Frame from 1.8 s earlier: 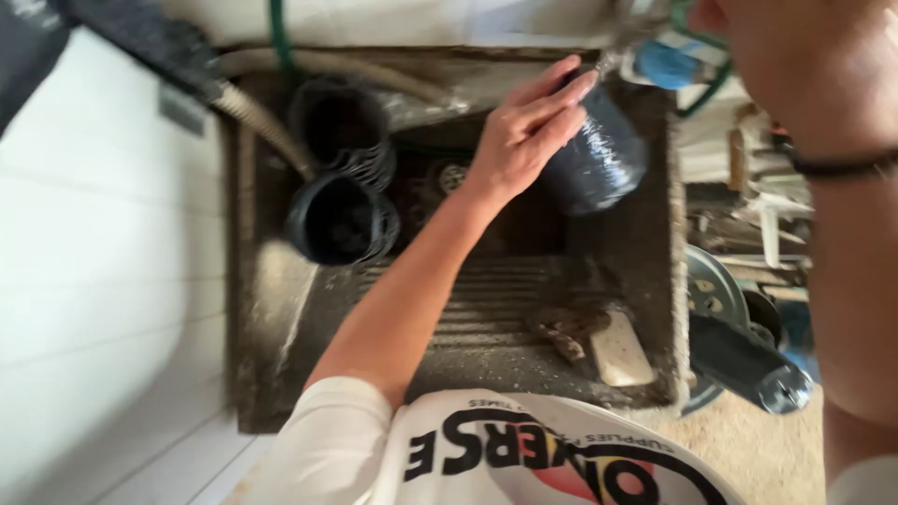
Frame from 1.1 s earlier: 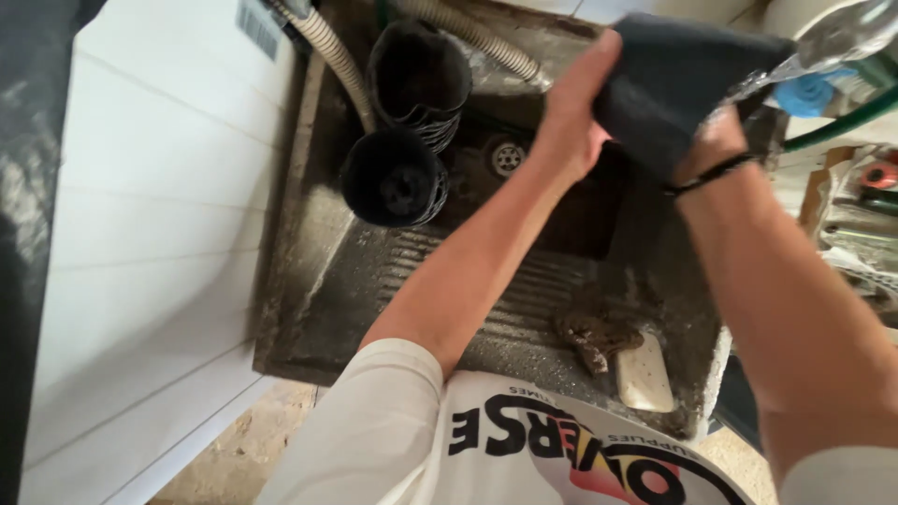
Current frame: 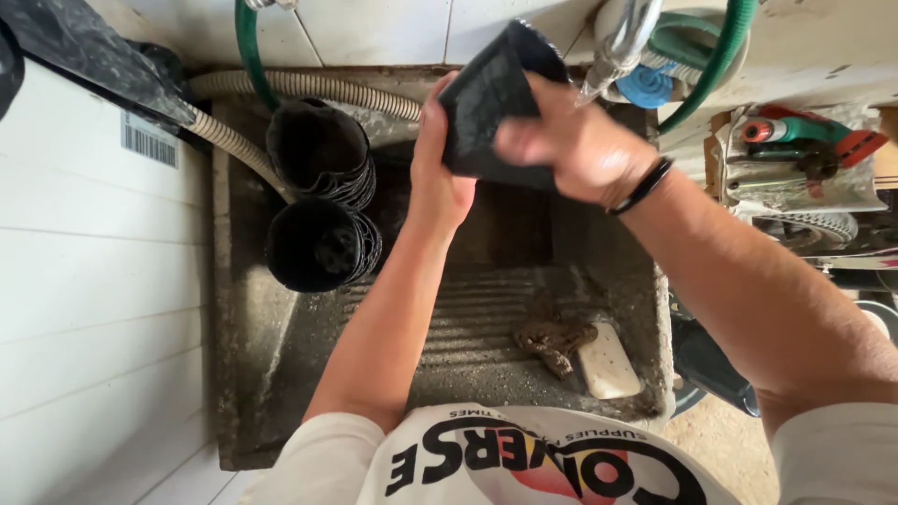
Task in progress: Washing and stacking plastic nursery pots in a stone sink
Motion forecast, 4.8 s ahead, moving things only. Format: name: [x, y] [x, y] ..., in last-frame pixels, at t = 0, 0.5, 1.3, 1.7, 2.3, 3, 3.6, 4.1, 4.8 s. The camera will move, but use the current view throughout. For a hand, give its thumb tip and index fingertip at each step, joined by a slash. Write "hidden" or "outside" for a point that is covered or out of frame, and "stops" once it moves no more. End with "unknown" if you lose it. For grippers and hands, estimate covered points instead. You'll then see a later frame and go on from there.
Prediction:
black plastic nursery pot: [498, 105] [524, 126] [506, 112] [503, 126] [513, 149] [507, 130] [504, 134] [554, 150] [547, 156]
left hand: [427, 108]/[456, 76] [454, 70]/[493, 74] [439, 88]/[478, 71] [450, 72]/[478, 76] [448, 103]/[506, 127] [441, 91]/[476, 108] [430, 103]/[477, 101] [564, 182]/[555, 102] [568, 195]/[545, 88]
right hand: [495, 156]/[478, 120] [516, 232]/[513, 189] [494, 188]/[481, 146] [530, 211]/[545, 197] [568, 161]/[557, 172] [538, 188]/[517, 179] [613, 160]/[597, 155] [570, 155]/[577, 109] [520, 134]/[549, 124]

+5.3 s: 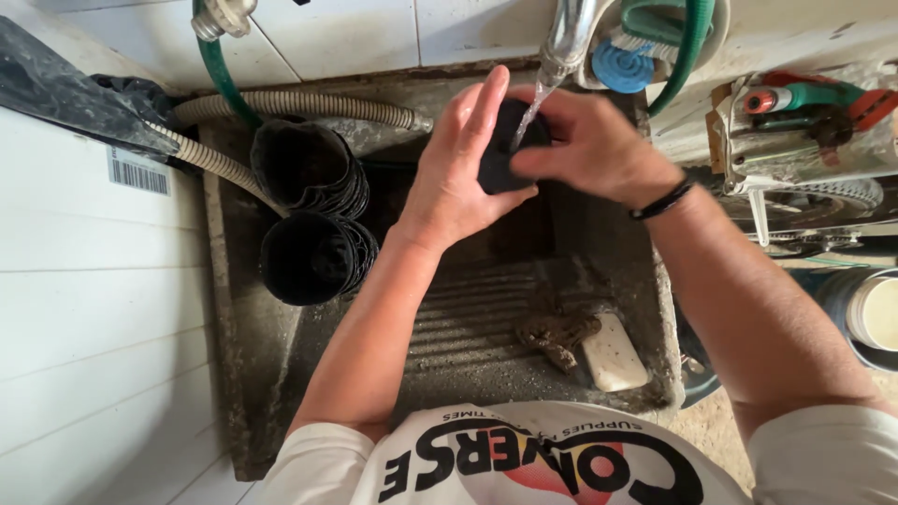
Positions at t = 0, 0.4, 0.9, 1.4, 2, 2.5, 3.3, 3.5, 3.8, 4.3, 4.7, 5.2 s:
black plastic nursery pot: [512, 143] [487, 165] [501, 161] [466, 100] [500, 115] [486, 146] [495, 115] [503, 118] [502, 123] [514, 113] [493, 117] [486, 124]
black plastic nursery pot: [309, 260] [309, 260] [309, 260] [309, 260] [309, 260] [309, 260] [310, 262] [294, 285] [269, 278] [382, 276] hidden hidden
left hand: [534, 188]/[495, 77] [455, 142]/[446, 107] [449, 113]/[452, 104] [395, 92]/[452, 73] [413, 107]/[451, 111] [415, 107]/[457, 136] [254, 273]/[250, 280] [219, 283]/[223, 291] [195, 297]/[187, 288] [323, 276]/[325, 259] [394, 197]/[402, 141] [410, 87]/[465, 107]
right hand: [515, 158]/[502, 99] [600, 146]/[582, 126] [471, 159]/[451, 152] [416, 130]/[408, 142] [495, 170]/[509, 179] [535, 201]/[531, 182] [525, 159]/[517, 150] [533, 170]/[525, 166] [526, 170]/[523, 171] [539, 159]/[532, 150] [522, 158]/[563, 154] [520, 193]/[512, 174]

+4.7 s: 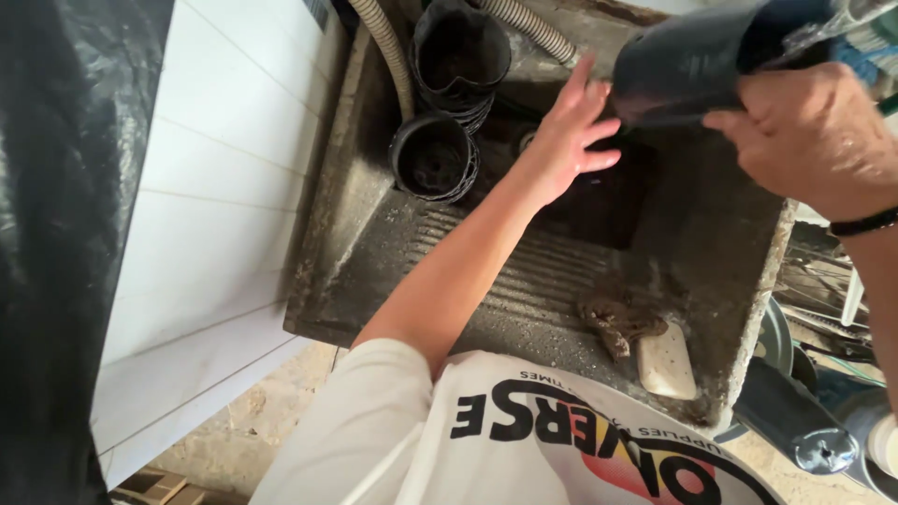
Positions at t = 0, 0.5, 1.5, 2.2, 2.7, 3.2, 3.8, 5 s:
black plastic nursery pot: [709, 63] [708, 63] [724, 76] [684, 209] [707, 274] outside [827, 433] [854, 374]
black plastic nursery pot: hidden hidden hidden [563, 152] [556, 145] [646, 155] [663, 160] [650, 86]
left hand: [601, 95]/[597, 55] outside/[680, 43] [655, 80]/[681, 129] [548, 182]/[525, 169] [577, 168]/[546, 165] [616, 180]/[607, 146] [609, 159]/[636, 161] [604, 37]/[642, 53]
right hand: [715, 119]/[769, 127] [709, 148]/[704, 129] [689, 154]/[774, 80] [691, 234]/[732, 182] [694, 312]/[772, 269] outside [836, 454]/outside [614, 164]/[625, 158]

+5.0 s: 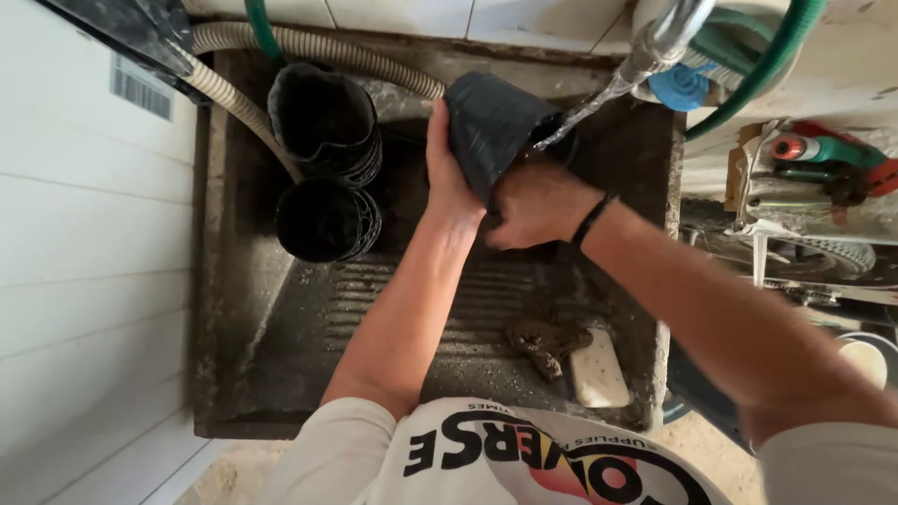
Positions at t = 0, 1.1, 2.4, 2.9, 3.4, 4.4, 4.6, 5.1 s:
black plastic nursery pot: [502, 129] [509, 135] [518, 140] [509, 130] [524, 155] [520, 147] [526, 153] [533, 126]
left hand: [445, 89]/[490, 95] [447, 101]/[501, 101] [449, 101]/[502, 103] [456, 103]/[497, 101] [481, 92]/[524, 134] [456, 96]/[495, 109] [475, 96]/[505, 107] [466, 108]/[487, 93]
right hand: [491, 207]/[502, 196] [522, 218]/[510, 199] [478, 244]/[478, 197] [490, 203]/[487, 187] [533, 121]/[497, 137] [523, 253]/[501, 199] [511, 250]/[509, 212] [514, 155]/[488, 133]

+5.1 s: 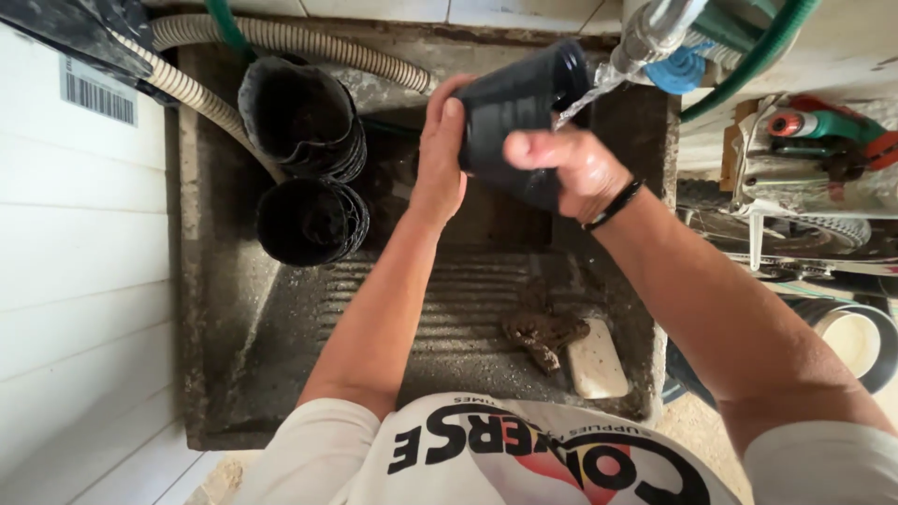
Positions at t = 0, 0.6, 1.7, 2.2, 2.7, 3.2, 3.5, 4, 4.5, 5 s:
black plastic nursery pot: [522, 119] [494, 116] [541, 136] [565, 153] [524, 210] [476, 331] [512, 293] [532, 287] [628, 383] [743, 448]
left hand: [449, 101]/[471, 83] [420, 87]/[462, 102] [468, 121]/[526, 151] [483, 113]/[527, 131] [481, 183]/[464, 126] [492, 350]/[454, 222] [372, 338]/[346, 282] [274, 395]/[270, 377] [264, 385]/[263, 380] [256, 389]/[258, 385]
right hand: [502, 153]/[473, 127] [551, 181]/[535, 172] [537, 187]/[586, 190] [871, 17]/[809, 88] unknown

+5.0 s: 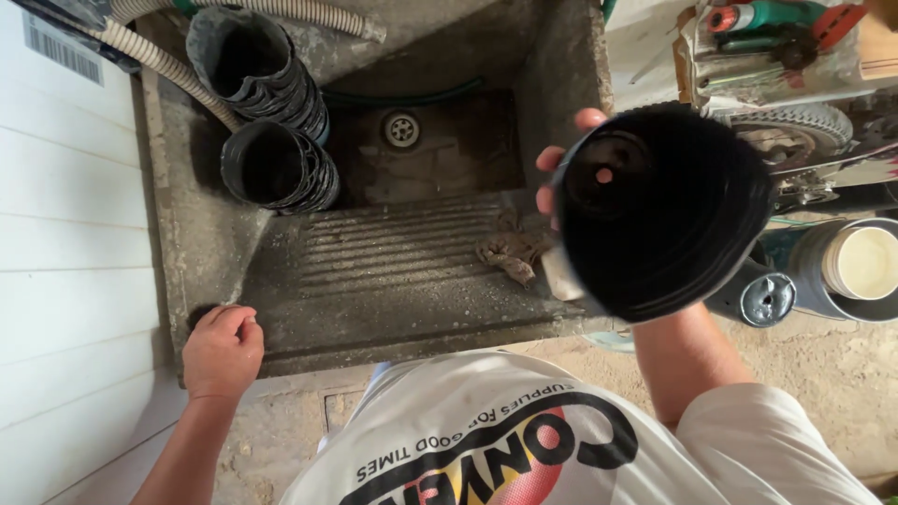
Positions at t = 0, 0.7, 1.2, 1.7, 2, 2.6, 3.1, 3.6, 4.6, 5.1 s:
black plastic nursery pot: [659, 210] [550, 135] [849, 295] [753, 316] [733, 374] hidden hidden hidden hidden hidden
black plastic nursery pot: [265, 164] [265, 164] [265, 164] [265, 164] [265, 164] [265, 164] [264, 156] [265, 160] [290, 144] [281, 147]
left hand: [248, 320]/[250, 316] [259, 316]/[265, 306] [253, 316]/[264, 304] [271, 320]/[274, 318] [261, 325]/[265, 321] [249, 325]/[251, 326] [241, 309]/[239, 300] [240, 310]/[235, 298] [274, 181]/[229, 142] [249, 168]/[236, 142]
right hand: [625, 154]/[565, 125] [556, 159]/[586, 84] [842, 307]/outside [741, 317]/[816, 291] [696, 381]/[733, 366] [478, 284]/[462, 279] [298, 185]/[299, 193] [275, 180]/[291, 187] [291, 168]/[286, 169] [272, 173]/[275, 179]

